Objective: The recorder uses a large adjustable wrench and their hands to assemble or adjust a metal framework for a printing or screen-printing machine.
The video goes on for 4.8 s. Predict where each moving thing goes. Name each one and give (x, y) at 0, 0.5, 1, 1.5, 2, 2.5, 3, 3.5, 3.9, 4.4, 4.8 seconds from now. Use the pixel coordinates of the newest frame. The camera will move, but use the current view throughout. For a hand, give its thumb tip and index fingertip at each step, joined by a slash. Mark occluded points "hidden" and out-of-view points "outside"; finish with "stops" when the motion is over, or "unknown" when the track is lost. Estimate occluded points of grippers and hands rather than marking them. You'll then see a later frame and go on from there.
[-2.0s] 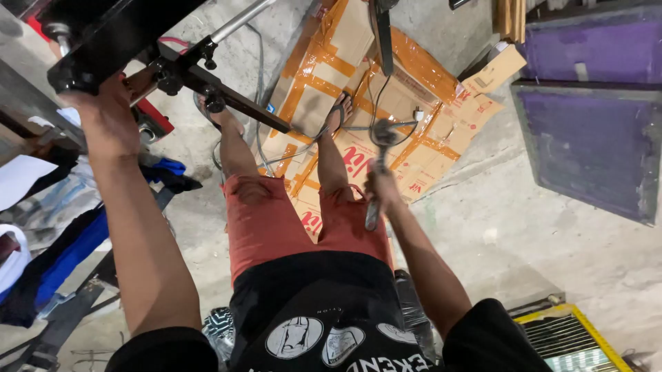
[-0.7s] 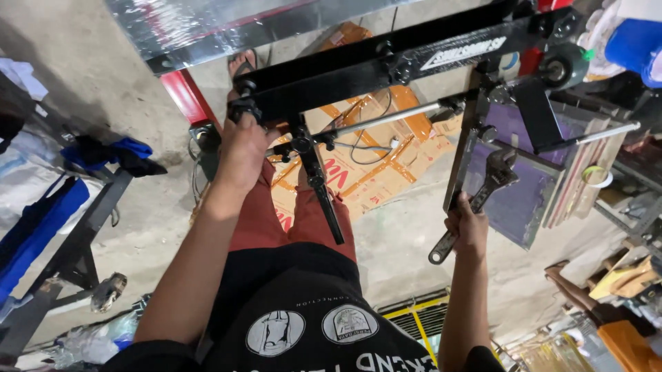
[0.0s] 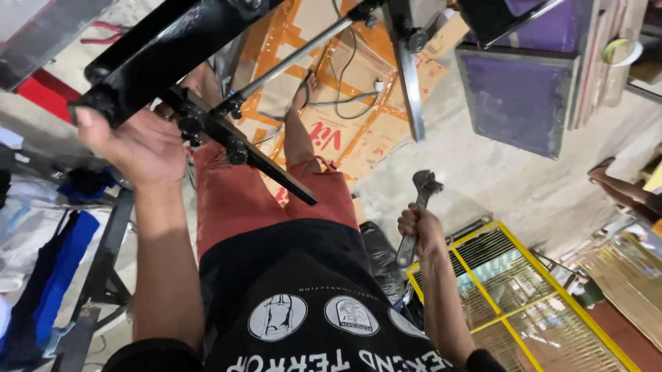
large adjustable wrench: (416, 217) (418, 205) (367, 245) (334, 250) (331, 257) (335, 259) (405, 191) (386, 230) (320, 255) (323, 253) (352, 253)
black hinged screen clamp frame with two arms: (222, 21) (206, 22) (152, 70) (173, 53) (171, 43) (170, 41) (155, 41) (169, 32) (158, 31) (154, 20) outside
left hand: (80, 123)/(141, 52) (57, 124)/(131, 62) (60, 121)/(132, 65) (92, 119)/(119, 67) (89, 113)/(128, 61) (72, 106)/(133, 58) (53, 108)/(118, 50) (67, 115)/(121, 61) (62, 108)/(111, 51) (50, 104)/(99, 49) (36, 91)/(96, 42)
right hand: (413, 205)/(414, 206) (411, 193)/(413, 194) (365, 243)/(365, 243) (328, 253)/(325, 254) (324, 250)/(328, 256) (328, 255)/(325, 252) (401, 191)/(399, 187) (382, 223)/(378, 221) (317, 262)/(312, 258) (319, 263)/(313, 259) (347, 252)/(347, 253)

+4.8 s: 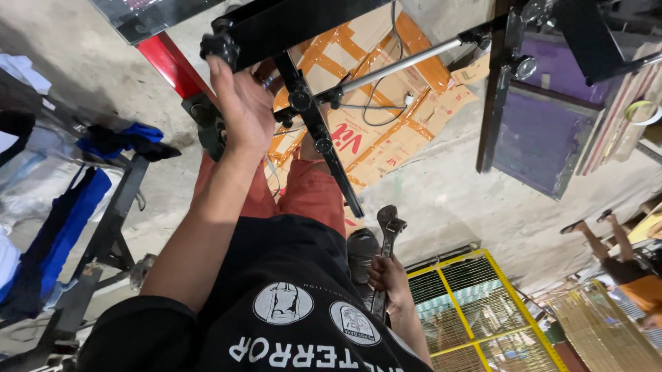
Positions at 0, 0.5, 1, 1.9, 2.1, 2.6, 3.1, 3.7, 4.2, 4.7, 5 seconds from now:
large adjustable wrench: (385, 258) (378, 252) (381, 251) (385, 254) (391, 254) (392, 244) (369, 256) (357, 253) (377, 250) (375, 246) (398, 252)
black hinged screen clamp frame with two arms: (336, 10) outside outside (320, 1) (328, 6) (306, 16) (289, 23) (281, 21) (266, 11) (290, 1) outside
left hand: (211, 65)/(254, 30) (210, 30)/(261, 30) (206, 21)/(268, 29) (197, 29)/(258, 21) (195, 59)/(230, 23) (196, 54)/(214, 15) (199, 52)/(206, 18) (191, 48)/(219, 17) (185, 23)/(236, 26) (181, 5)/(240, 15) (185, 39)/(217, 18)
right hand: (380, 256)/(381, 258) (376, 254)/(374, 257) (379, 254)/(373, 249) (380, 253)/(379, 254) (387, 251)/(383, 252) (386, 246)/(380, 247) (366, 258)/(360, 257) (352, 255)/(348, 255) (372, 251)/(368, 248) (371, 249)/(365, 245) (391, 251)/(388, 249)

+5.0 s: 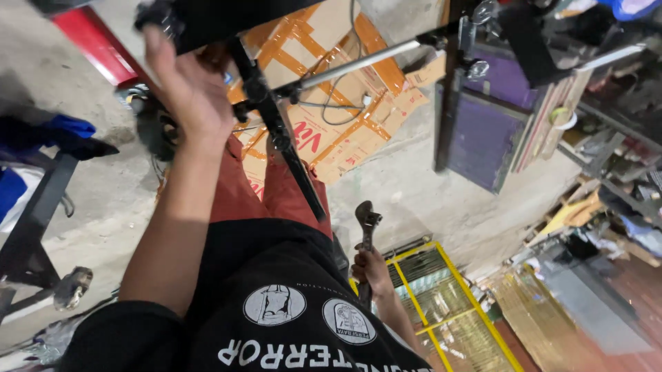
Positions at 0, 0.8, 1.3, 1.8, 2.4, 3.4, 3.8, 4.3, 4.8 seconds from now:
large adjustable wrench: (366, 251) (407, 235) (381, 237) (378, 234) (369, 228) (344, 255) (335, 250) (343, 242) (350, 243)
black hinged screen clamp frame with two arms: (290, 8) (303, 1) outside outside outside outside outside outside outside
left hand: (154, 43)/(186, 20) (145, 50)/(189, 14) (132, 7)/(196, 4) (137, 3)/outside (129, 6)/outside (147, 10)/outside (143, 4)/outside outside outside
right hand: (360, 250)/(357, 248) (402, 226)/(401, 229) (378, 229)/(373, 227) (375, 227)/(369, 223) (364, 228)/(357, 227) (340, 247)/(337, 247) (329, 253)/(327, 254) (339, 249)/(336, 250) (345, 245)/(348, 251)

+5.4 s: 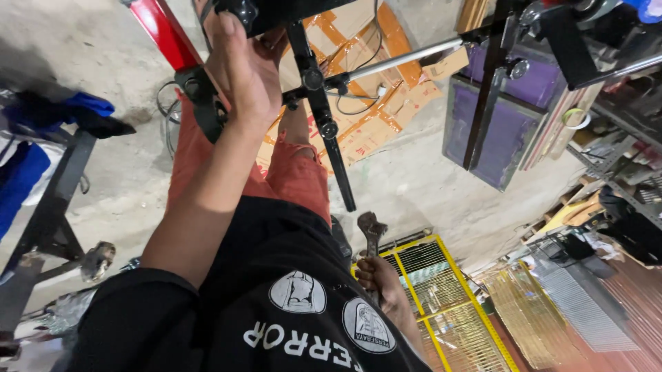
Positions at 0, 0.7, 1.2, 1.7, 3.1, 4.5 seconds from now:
large adjustable wrench: (371, 258) (357, 258) (361, 247) (365, 234) (357, 241) (372, 216)
black hinged screen clamp frame with two arms: (321, 6) outside outside outside outside outside
left hand: (225, 33)/(243, 1) outside outside outside outside outside
right hand: (365, 257)/(371, 265) (352, 265)/(352, 268) (358, 254)/(353, 252) (360, 245)/(356, 240) (353, 248)/(355, 258) (364, 224)/(360, 222)

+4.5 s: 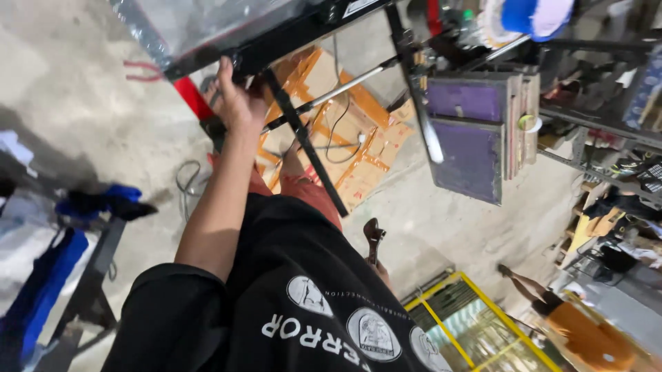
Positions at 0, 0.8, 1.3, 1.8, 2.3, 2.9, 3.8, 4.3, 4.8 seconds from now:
large adjustable wrench: (372, 253) hidden hidden hidden (409, 222) outside outside outside outside
black hinged screen clamp frame with two arms: (316, 29) (346, 54) (337, 44) (322, 30) (317, 20) (301, 12) (303, 6) (300, 6) (295, 4)
left hand: (221, 63)/(232, 57) (259, 97)/(256, 81) (242, 87)/(253, 75) (230, 71)/(247, 63) (237, 75)/(231, 54) (249, 69)/(225, 46) (238, 63)/(223, 41) (229, 60)/(214, 39) (220, 49)/(216, 42)
right hand: (367, 262)/(364, 261) (401, 265)/(397, 264) (421, 278)/(416, 277) (380, 263)/(378, 265) (405, 246)/(405, 242) outside outside outside outside

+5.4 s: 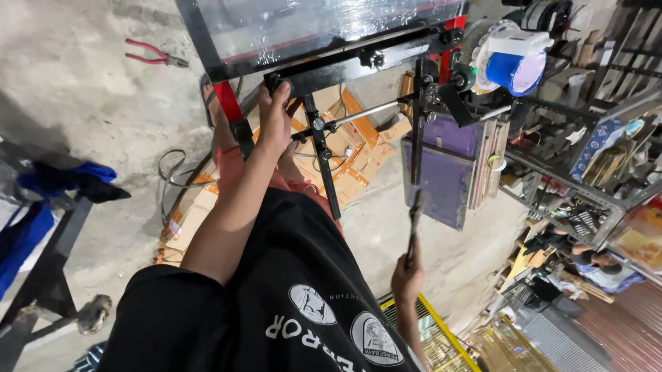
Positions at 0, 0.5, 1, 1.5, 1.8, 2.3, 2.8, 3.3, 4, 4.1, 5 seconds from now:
large adjustable wrench: (414, 232) (369, 264) (363, 264) (379, 261) (421, 220) (398, 215) (365, 224) (332, 198) (318, 21) (312, 7) (290, 26)
black hinged screen clamp frame with two arms: (360, 62) (356, 61) (357, 61) (357, 63) (372, 69) (384, 94) (392, 89) (379, 81) (383, 74) (380, 77) (349, 91)
left hand: (284, 87)/(280, 78) (277, 74)/(284, 78) (269, 74)/(286, 79) (278, 72)/(288, 79) (292, 82)/(292, 80) (329, 120)/(317, 87) (351, 125)/(331, 82) (364, 106)/(339, 77) (349, 104)/(327, 74) (340, 116)/(318, 84) (330, 110)/(310, 84)
right hand: (404, 255)/(417, 235) (362, 284)/(374, 264) (361, 283)/(374, 267) (368, 278)/(383, 265) (403, 238)/(403, 236) (383, 230)/(387, 235) (348, 237)/(356, 236) (308, 211)/(316, 199) (278, 41)/(301, 33) (272, 28)/(297, 20) (333, 147)/(344, 146)

